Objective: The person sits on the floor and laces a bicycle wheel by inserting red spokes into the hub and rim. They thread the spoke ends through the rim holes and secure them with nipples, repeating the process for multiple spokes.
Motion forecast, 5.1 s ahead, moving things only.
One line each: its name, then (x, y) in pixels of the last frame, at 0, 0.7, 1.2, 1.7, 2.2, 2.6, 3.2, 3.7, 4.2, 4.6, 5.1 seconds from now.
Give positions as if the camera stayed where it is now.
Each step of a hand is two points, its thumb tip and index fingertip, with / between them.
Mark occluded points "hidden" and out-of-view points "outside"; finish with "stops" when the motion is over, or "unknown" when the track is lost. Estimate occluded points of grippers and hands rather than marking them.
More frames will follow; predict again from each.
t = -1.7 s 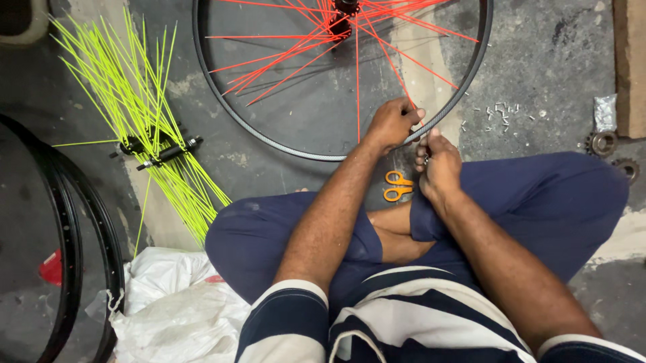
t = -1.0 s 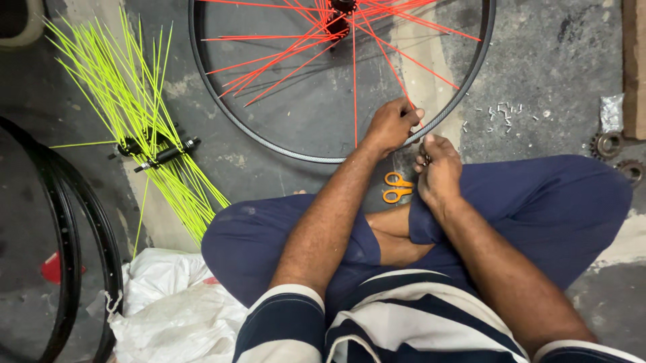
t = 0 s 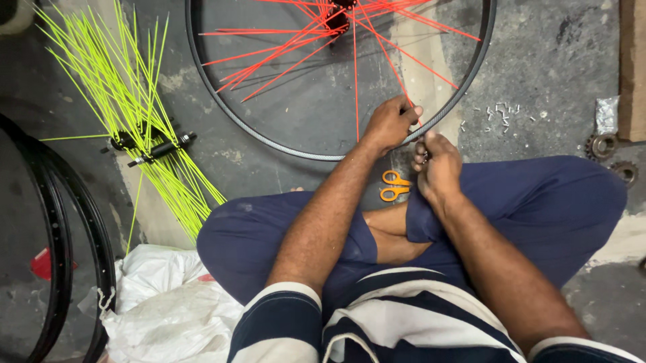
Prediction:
bicycle wheel with red spokes: (340, 24) (352, 32) (366, 31) (369, 30) (367, 33) (369, 30) (371, 29) (371, 31) (374, 35) (371, 35) (368, 36)
left hand: (421, 109)/(411, 115) (416, 93)/(403, 97) (321, 58)/(317, 44) (320, 50)/(316, 35) (337, 78)/(337, 77) (332, 83)/(329, 72) (399, 94)/(375, 68) (332, 72)/(326, 69) (308, 69)/(307, 59) (321, 97)/(319, 86) (380, 104)/(384, 106)
right hand: (432, 132)/(424, 142) (440, 126)/(430, 134) (437, 128)/(441, 126) (437, 125)/(439, 125) (438, 123)/(441, 122) (440, 123)/(443, 123) (437, 126)/(442, 124) (440, 124)/(447, 123) (443, 125)/(448, 124) (440, 127)/(444, 125) (434, 129)/(437, 128)

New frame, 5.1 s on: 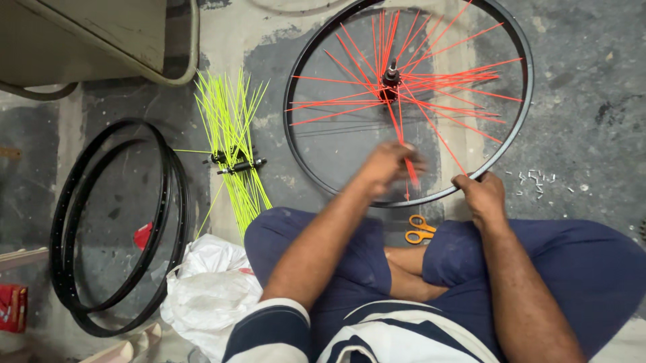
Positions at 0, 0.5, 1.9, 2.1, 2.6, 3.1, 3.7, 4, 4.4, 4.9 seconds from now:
bicycle wheel with red spokes: (405, 94) (397, 96) (379, 91) (380, 89) (380, 88) (382, 87) stops
left hand: (408, 149)/(412, 152) (440, 171)/(439, 176) (455, 157)/(455, 165) (455, 159)/(455, 166) (456, 159)/(455, 166) (457, 158)/(456, 166) (456, 157)/(455, 166) (457, 157)/(457, 164) (453, 155)/(452, 159) (461, 160)/(459, 164)
right hand: (457, 179)/(462, 180) (486, 157)/(487, 159) (470, 185)/(472, 180) (464, 182)/(466, 177) (463, 179)/(465, 174) (472, 173)/(462, 182) (476, 170)/(464, 180) (471, 169)/(462, 180) (466, 175)/(461, 173) (465, 190)/(467, 178)

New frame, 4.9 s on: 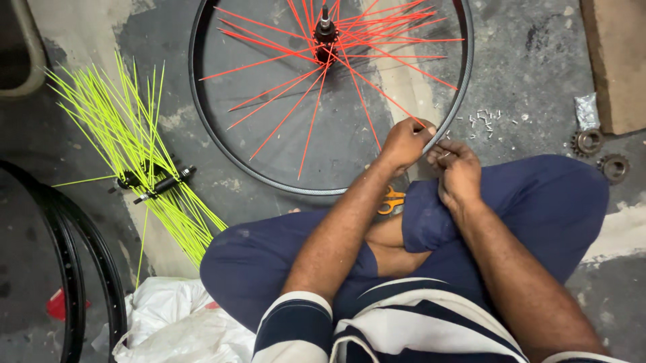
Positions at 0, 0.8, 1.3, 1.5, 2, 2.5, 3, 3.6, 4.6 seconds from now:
bicycle wheel with red spokes: (328, 54) (339, 65) (338, 62) (340, 62) (338, 56) (337, 58) (345, 61) (322, 53) (322, 60)
left hand: (433, 127)/(429, 129) (437, 139)/(435, 131) (435, 138)/(432, 136) (436, 137)/(436, 134) (437, 135)/(434, 131) (432, 127)/(430, 120) (394, 156)/(389, 153) (410, 127)/(400, 123) (411, 128)/(401, 122)
right hand: (440, 155)/(438, 142) (447, 139)/(441, 134) (448, 140)/(451, 134) (449, 139)/(452, 133) (451, 135)/(455, 131) (450, 136)/(453, 131) (449, 134)/(451, 134) (430, 151)/(423, 152) (421, 149)/(434, 140)

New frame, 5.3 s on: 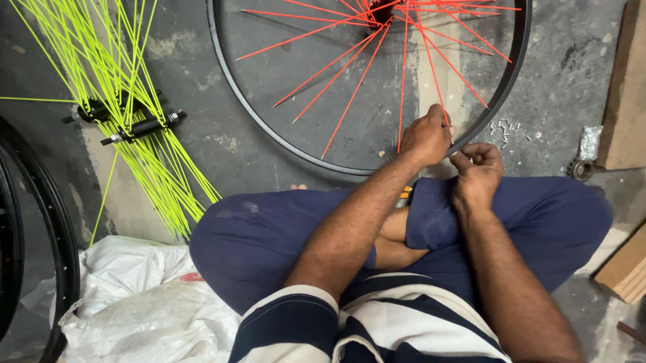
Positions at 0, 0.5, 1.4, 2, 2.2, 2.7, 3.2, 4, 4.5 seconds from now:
left hand: (453, 129)/(441, 122) (449, 135)/(435, 119) (451, 135)/(434, 117) (442, 141)/(439, 135) (443, 143)/(439, 137) (445, 143)/(442, 137) (447, 143)/(446, 137) (450, 142)/(445, 136) (453, 143)/(448, 136)
right hand: (452, 154)/(470, 148) (447, 150)/(453, 143) (441, 148)/(447, 140) (434, 151)/(441, 142) (433, 153)/(441, 143) (437, 152)/(445, 141) (440, 152)/(449, 142) (449, 152)/(459, 139) (460, 147)/(463, 135)

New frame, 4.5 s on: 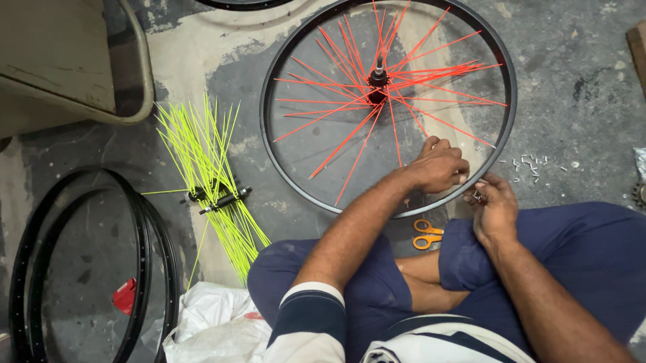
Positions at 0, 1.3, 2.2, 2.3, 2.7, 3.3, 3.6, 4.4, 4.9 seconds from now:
bicycle wheel with red spokes: (385, 100) (391, 99) (369, 113) (368, 114) (378, 119) (378, 116) (375, 106) (360, 99) (361, 99)
left hand: (466, 182)/(464, 177) (385, 111)/(380, 112) (335, 106)/(339, 108) (328, 110)/(330, 111) (311, 157)/(307, 156) (441, 184)/(444, 191) (449, 160)/(454, 167) (451, 148)/(451, 152) (455, 150)/(452, 152)
right hand: (480, 186)/(482, 175) (463, 175)/(465, 176) (464, 169)/(470, 161) (465, 170)/(470, 162) (470, 169)/(477, 161) (485, 165)/(485, 153) (486, 174)/(484, 165) (486, 165)/(483, 171) (466, 167)/(470, 162)

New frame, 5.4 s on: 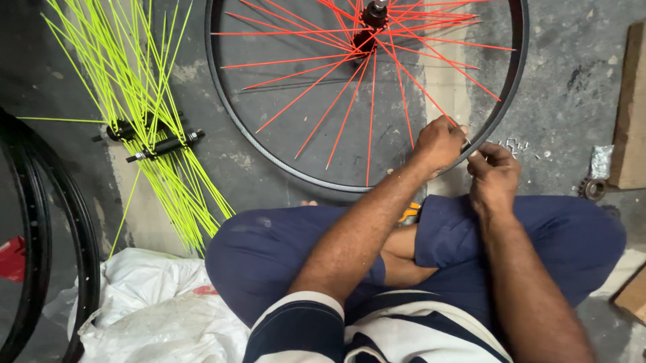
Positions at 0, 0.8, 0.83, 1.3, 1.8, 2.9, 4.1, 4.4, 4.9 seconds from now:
bicycle wheel with red spokes: (366, 45) (365, 50) (365, 51) (379, 59) (379, 54) (384, 52) (378, 54) (380, 51) (373, 74)
left hand: (464, 128)/(459, 134) (456, 137)/(451, 147) (458, 137)/(455, 146) (468, 142)/(448, 152) (456, 146)/(454, 139) (464, 144)/(457, 138) (459, 139)/(453, 129) (413, 123)/(397, 112) (440, 151)/(437, 152)
right hand: (470, 151)/(477, 147) (453, 151)/(458, 142) (453, 152)/(457, 143) (459, 154)/(463, 147) (453, 153)/(459, 144) (458, 152)/(464, 144) (454, 152)/(460, 144) (465, 146)/(466, 139) (484, 131)/(482, 127)

